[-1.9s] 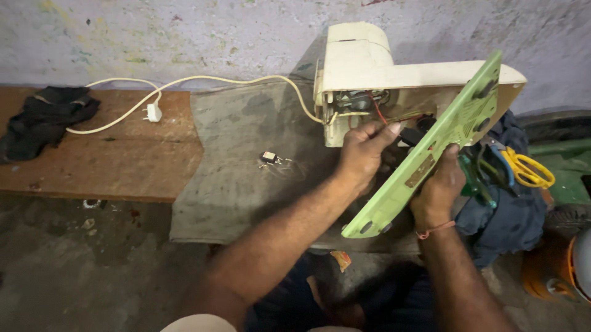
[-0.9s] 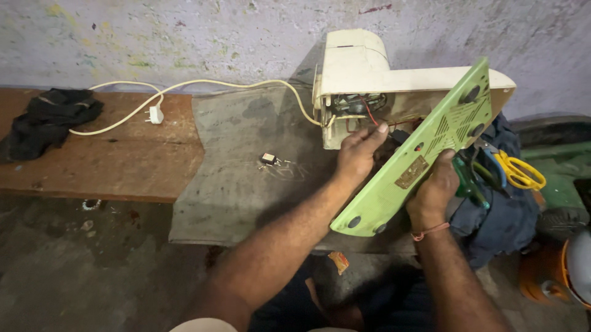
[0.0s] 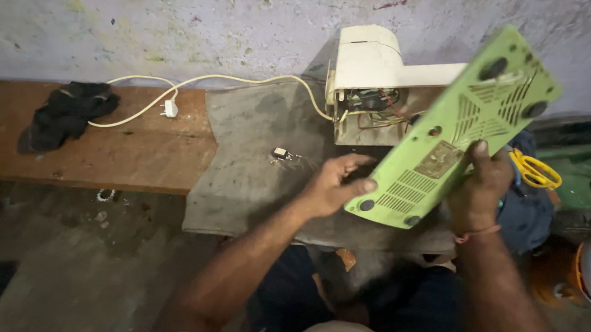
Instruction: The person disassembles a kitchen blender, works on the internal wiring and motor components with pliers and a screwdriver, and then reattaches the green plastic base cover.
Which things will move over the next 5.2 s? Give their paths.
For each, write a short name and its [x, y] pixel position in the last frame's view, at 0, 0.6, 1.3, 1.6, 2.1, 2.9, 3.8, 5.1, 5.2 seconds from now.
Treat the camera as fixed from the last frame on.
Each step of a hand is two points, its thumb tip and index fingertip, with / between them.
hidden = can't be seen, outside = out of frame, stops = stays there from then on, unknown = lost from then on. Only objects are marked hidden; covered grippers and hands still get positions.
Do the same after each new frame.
green plastic base cover: [451, 140] [423, 168] [424, 180] [421, 187] [391, 194] [385, 199] [387, 198] stops
black wire: hidden hidden hidden hidden hidden [389, 122] [389, 128] [388, 134] [389, 135]
left hand: [371, 178]/[372, 159] [319, 173]/[285, 149] [339, 191]/[335, 176] [333, 199]/[335, 183] [309, 203]/[304, 181] [313, 202]/[303, 183] stops
right hand: [480, 143]/[479, 130] [392, 175]/[373, 146] [424, 216]/[421, 193] [440, 230]/[439, 209] [414, 238]/[413, 216] [392, 126]/[392, 118] [400, 139]/[399, 135] [407, 154]/[402, 143] [408, 154]/[403, 143]

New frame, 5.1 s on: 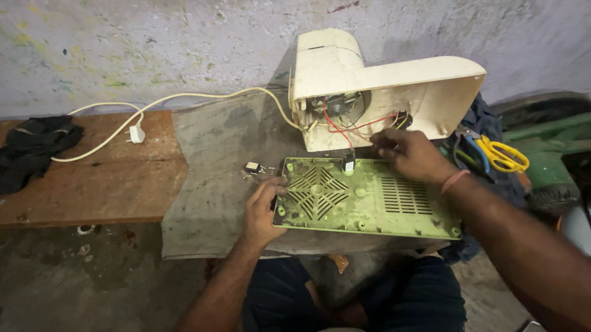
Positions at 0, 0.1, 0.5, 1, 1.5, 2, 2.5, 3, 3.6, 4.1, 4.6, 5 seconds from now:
black wire: [360, 132] [361, 133] [368, 110] [363, 107] [367, 111] [365, 128] [395, 108] [382, 121] [356, 124] [355, 115] stops
left hand: [296, 209]/[283, 190] [296, 210]/[283, 190] [295, 209]/[283, 190] [295, 209]/[284, 190] [297, 207]/[286, 189] [299, 211]/[290, 185] [300, 212]/[291, 186] stops
right hand: [381, 149]/[375, 139] [382, 149]/[375, 139] [379, 111]/[371, 101] [368, 109]/[364, 101] [382, 115]/[384, 110] [389, 152]/[387, 133] [434, 108]/[431, 102] [374, 156]/[372, 155] [366, 152]/[363, 147] [363, 150]/[355, 151] stops

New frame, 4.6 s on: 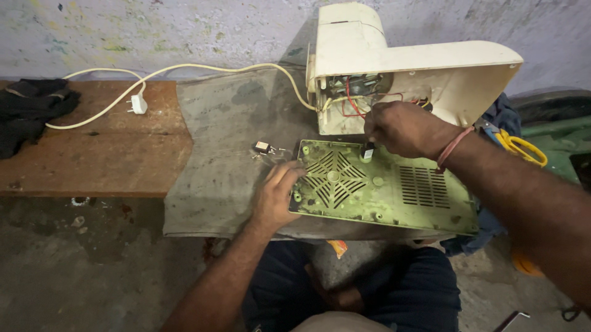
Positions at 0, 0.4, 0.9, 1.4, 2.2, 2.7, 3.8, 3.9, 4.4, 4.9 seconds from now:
black wire: [373, 101] [372, 100] [371, 100] [372, 102] [392, 96] [389, 99] [389, 99] [387, 99] [386, 99] [394, 107]
left hand: [311, 196]/[304, 170] [311, 196]/[304, 171] [313, 198]/[310, 172] [310, 197]/[311, 173] [313, 198]/[310, 172] [312, 197]/[310, 173] [312, 197]/[311, 174] [311, 198]/[311, 174] [309, 199]/[310, 174] [283, 189]/[304, 170]
right hand: [375, 138]/[372, 136] [374, 139]/[369, 137] [373, 140]/[369, 138] [377, 150]/[370, 139] [375, 144]/[370, 139] [374, 142]/[373, 141] [375, 144]/[370, 142] [376, 142]/[367, 142] [373, 144]/[364, 142] [398, 246]/[393, 203]

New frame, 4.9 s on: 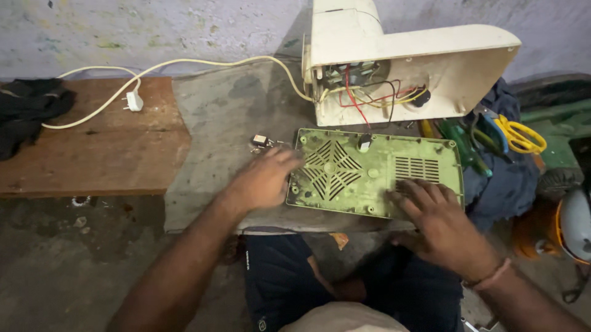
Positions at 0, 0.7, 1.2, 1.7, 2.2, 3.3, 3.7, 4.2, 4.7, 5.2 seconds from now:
blue-handled pliers: [489, 126] [489, 126] [483, 124] [477, 122] hidden [381, 122] [393, 144] [439, 159] [423, 162] [430, 153]
black wire: [392, 94] [392, 94] [392, 94] [392, 94] [395, 86] [388, 93] [414, 79] [404, 85] [407, 96] [412, 87]
left hand: [283, 180]/[303, 161] [367, 139]/[363, 130] [365, 137]/[360, 131] [367, 136]/[361, 132] [366, 131]/[360, 130] [364, 125]/[361, 122] [378, 117]/[382, 123] [395, 135]/[396, 132] [404, 128]/[399, 124] [413, 122]/[410, 118]
right hand: [399, 233]/[392, 191] [394, 222]/[393, 192] [464, 146]/[489, 136] [465, 128]/[483, 127] [481, 134]/[492, 146] [365, 140]/[372, 130] [385, 161]/[379, 170] [432, 184]/[412, 179] [415, 190]/[401, 184] [412, 182]/[424, 165]

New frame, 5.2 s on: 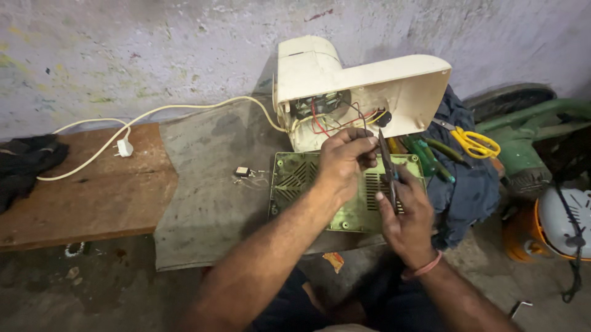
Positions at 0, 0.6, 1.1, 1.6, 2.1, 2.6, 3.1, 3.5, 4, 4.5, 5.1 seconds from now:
blue-handled pliers: [389, 168] [387, 163] [386, 165] [385, 167] [428, 162] [434, 150] [427, 148] [431, 154] stops
black wire: [361, 113] [363, 115] [361, 117] [360, 119] [346, 111] [340, 120] [338, 119] [337, 119] stops
left hand: [372, 141]/[369, 138] [367, 147]/[370, 143] [363, 148]/[368, 143] [361, 151]/[365, 146] [344, 141]/[346, 133] [326, 153]/[333, 147] [322, 157]/[334, 154] [326, 158]/[331, 152] [327, 155]/[324, 147] [328, 156]/[326, 147] [327, 158]/[326, 152]
right hand: [380, 195]/[387, 179] [388, 183]/[396, 170] [381, 185]/[392, 173] [382, 187]/[392, 175] [407, 181]/[422, 168] [424, 171]/[440, 160] [407, 172]/[420, 157] [345, 178]/[346, 155] [331, 169]/[333, 157] stops

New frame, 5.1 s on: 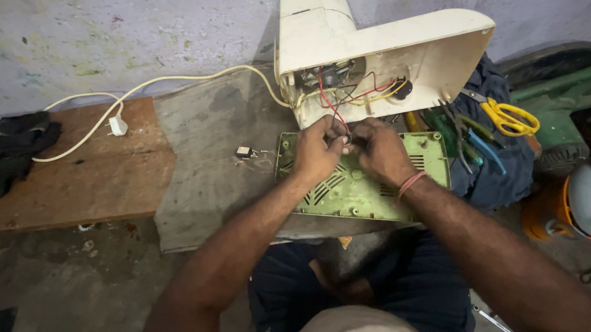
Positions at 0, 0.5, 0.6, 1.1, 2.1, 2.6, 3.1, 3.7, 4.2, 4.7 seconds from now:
green plastic base cover: [363, 175] [363, 175] [363, 175] [363, 175] [366, 170] [377, 123] [381, 92] [381, 83] stops
black wire: [352, 92] [360, 93] [361, 93] [360, 92] [370, 84] [370, 84] hidden hidden hidden hidden
left hand: [342, 138]/[341, 131] [349, 144]/[346, 132] [346, 141]/[344, 134] [344, 140]/[340, 138] [313, 127]/[312, 119] [248, 136]/[268, 118] [302, 126]/[295, 120] [301, 119]/[293, 118] [303, 116]/[293, 119] [306, 113]/[294, 112]
right hand: [347, 150]/[352, 139] [348, 149]/[352, 138] [347, 151]/[352, 138] [345, 151]/[350, 135] [412, 216]/[399, 187] [444, 109]/[441, 103] [440, 65]/[430, 49] [452, 80]/[484, 55] [451, 84]/[476, 74] [452, 81]/[477, 73]

